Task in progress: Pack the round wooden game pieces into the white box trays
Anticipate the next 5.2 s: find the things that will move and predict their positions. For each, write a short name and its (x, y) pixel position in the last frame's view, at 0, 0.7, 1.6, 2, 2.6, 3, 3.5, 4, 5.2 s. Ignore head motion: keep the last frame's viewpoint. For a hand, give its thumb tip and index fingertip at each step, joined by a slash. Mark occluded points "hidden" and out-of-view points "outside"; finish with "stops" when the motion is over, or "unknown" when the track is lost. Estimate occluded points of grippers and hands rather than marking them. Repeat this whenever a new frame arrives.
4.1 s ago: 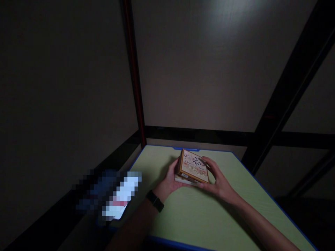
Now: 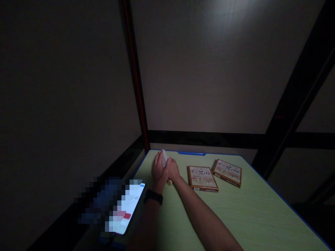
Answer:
orange printed box lid: (228, 172) (228, 172) (228, 172) (228, 172) (228, 172) (228, 172) (230, 173) (231, 162) (232, 163)
orange printed box lid: (202, 178) (202, 178) (202, 178) (202, 178) (202, 178) (202, 178) (205, 178) (213, 185) (240, 187)
white box tray: (164, 158) hidden (150, 160) (146, 157) (159, 157) (192, 149) (199, 160) stops
set of round wooden game pieces: (170, 178) (162, 169) (163, 166) (167, 169) stops
right hand: (164, 164)/(162, 164) (158, 180)/(161, 167) (157, 175)/(155, 170) (152, 171)/(152, 166) (172, 155)/(170, 156) (199, 151)/(197, 152) (220, 176)/(218, 163) (236, 171)/(222, 158) (248, 209)/(228, 173)

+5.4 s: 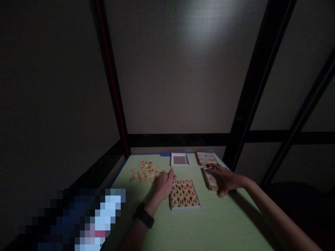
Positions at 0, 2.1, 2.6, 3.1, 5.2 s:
white box tray: (184, 195) (145, 166) (154, 164) (159, 163) (139, 164)
right hand: (220, 200)/(205, 170) (146, 160)/(140, 159) (153, 157)/(148, 159) (150, 160)/(145, 162) (142, 206)/(143, 207)

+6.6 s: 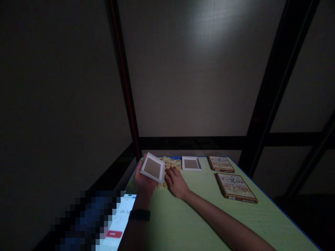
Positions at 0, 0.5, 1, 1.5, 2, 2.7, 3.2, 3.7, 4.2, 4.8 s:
orange printed box lid: (235, 188) (235, 184) (238, 182) (234, 170) stops
white box tray: (153, 168) (192, 190) (202, 194) (204, 194) (201, 183) (202, 184) (203, 185) (201, 186) (204, 185) (204, 185)
left hand: (141, 162)/(146, 156) (185, 185)/(182, 167) (194, 191)/(193, 176) (211, 210)/(203, 188) (216, 200)/(202, 178) (211, 184)/(202, 180) (202, 183)/(198, 181) (173, 187)/(172, 179) (166, 185)/(168, 186) (165, 184)/(169, 185)
right hand: (166, 175)/(164, 171) (224, 190)/(226, 180) (233, 189)/(232, 177) (224, 171)/(226, 166) (210, 190)/(207, 176) (208, 192)/(207, 187) (208, 193)/(208, 188) (202, 198)/(198, 191) (174, 185)/(171, 184) (176, 185)/(171, 186)

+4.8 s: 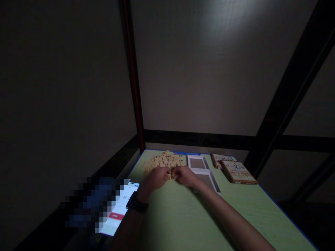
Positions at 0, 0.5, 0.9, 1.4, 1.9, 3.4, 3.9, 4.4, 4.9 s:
left hand: (166, 176)/(170, 178) (165, 175)/(169, 177) (159, 179)/(161, 175) (161, 176)/(164, 178) (161, 176)/(164, 177) (161, 171)/(164, 174) unknown
right hand: (177, 178)/(172, 179) (175, 173)/(171, 175) (177, 173)/(172, 174) (182, 169)/(179, 172) (179, 170)/(175, 171) (180, 183)/(176, 180) (178, 179)/(174, 180) (171, 169)/(168, 172) (173, 168)/(167, 170)

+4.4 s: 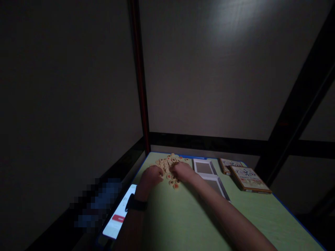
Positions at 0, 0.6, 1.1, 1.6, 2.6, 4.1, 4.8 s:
left hand: (159, 177)/(162, 175) (164, 176)/(168, 172) (165, 173)/(168, 172) (164, 181)/(167, 185) (177, 189)/(174, 182) (157, 176)/(162, 173) (157, 176)/(160, 175)
right hand: (177, 173)/(173, 175) (179, 172)/(172, 174) (180, 168)/(177, 171) (189, 169)/(184, 170) (191, 173)/(184, 173) (168, 172)/(165, 172) (170, 173)/(166, 174)

